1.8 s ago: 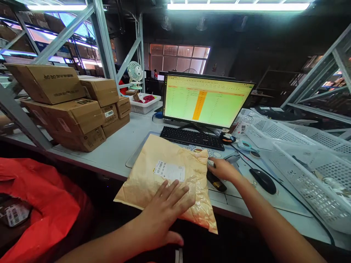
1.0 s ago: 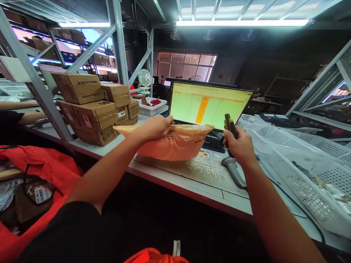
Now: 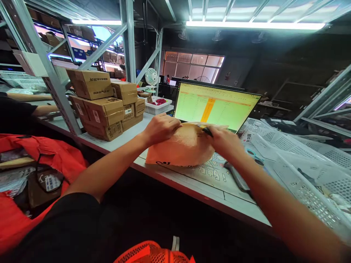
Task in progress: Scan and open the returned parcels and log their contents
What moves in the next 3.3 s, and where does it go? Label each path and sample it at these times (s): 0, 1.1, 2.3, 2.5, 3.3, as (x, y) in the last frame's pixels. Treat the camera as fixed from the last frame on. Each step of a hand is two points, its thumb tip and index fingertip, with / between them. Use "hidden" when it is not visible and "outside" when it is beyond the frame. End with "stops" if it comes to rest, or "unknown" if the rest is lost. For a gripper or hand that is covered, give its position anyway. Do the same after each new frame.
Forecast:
yellow plastic mailer bag: (181, 147) (167, 145) (167, 144) (166, 145) (169, 142)
black and yellow utility knife: (207, 131) (219, 174) stops
left hand: (180, 124)/(175, 127) (173, 121)/(170, 124) (157, 114)/(154, 111) (156, 112)/(154, 110) (173, 157)/(173, 138)
right hand: (207, 132)/(208, 129) (169, 140)/(171, 136) (143, 164)/(147, 165) (148, 173)/(150, 175) (170, 169)/(170, 169)

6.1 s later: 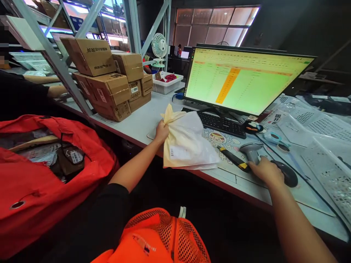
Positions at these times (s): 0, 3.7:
gray handheld barcode scanner: (254, 154) (255, 163)
pale yellow garment in clear bag: (184, 139) (158, 128)
pale yellow garment in clear bag: (200, 155) (199, 144)
left hand: (167, 125)/(169, 122) (128, 180)/(139, 187)
right hand: (247, 159)/(255, 160) (243, 140)/(247, 137)

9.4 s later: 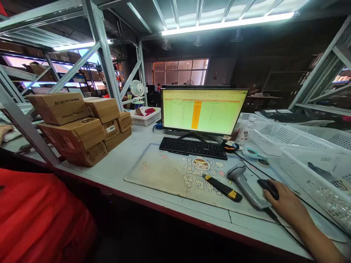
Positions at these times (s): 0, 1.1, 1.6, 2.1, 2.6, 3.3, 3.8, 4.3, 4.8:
black and yellow utility knife: (222, 188) (222, 188) (222, 188) (222, 188) (222, 188) (222, 188) (215, 183) (204, 186) (184, 187)
gray handheld barcode scanner: (245, 185) (245, 185) (233, 176) (228, 179) (243, 182) (241, 178) stops
small taped cardboard box: hidden (175, 169) (175, 169) (176, 168) (166, 166) (166, 166) (166, 166) (153, 165) (155, 168)
right hand: (264, 188)/(266, 182) (264, 182)/(265, 177) (227, 181)/(235, 182) (226, 187)/(229, 181) (233, 164)/(241, 167) (202, 156)/(206, 153) (210, 184)/(208, 177) (196, 177)/(192, 164) (178, 177)/(176, 163)

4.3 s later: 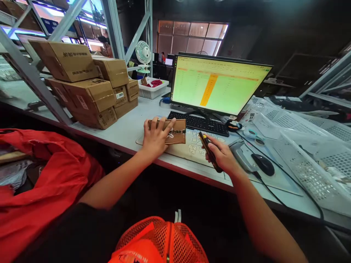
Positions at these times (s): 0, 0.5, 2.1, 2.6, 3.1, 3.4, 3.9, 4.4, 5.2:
black and yellow utility knife: (211, 153) (194, 151) (226, 163) (201, 115) (216, 125) (231, 158) (215, 151) stops
small taped cardboard box: (169, 131) (170, 134) hidden (184, 148) (184, 147) (181, 145) (184, 144) (185, 141) (186, 145)
right hand: (208, 144)/(203, 135) (191, 142)/(189, 132) (217, 148)/(218, 159) (172, 125)/(172, 125) (206, 135)/(201, 139) (228, 150)/(229, 152) (210, 136)/(208, 136) (190, 119)/(193, 126) (188, 123)/(194, 131)

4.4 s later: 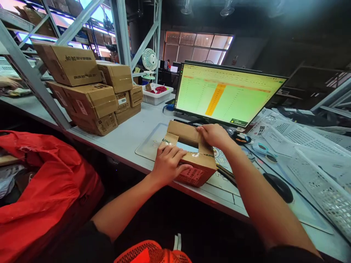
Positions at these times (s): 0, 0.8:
left hand: (191, 163)/(187, 153) (181, 155)/(183, 154)

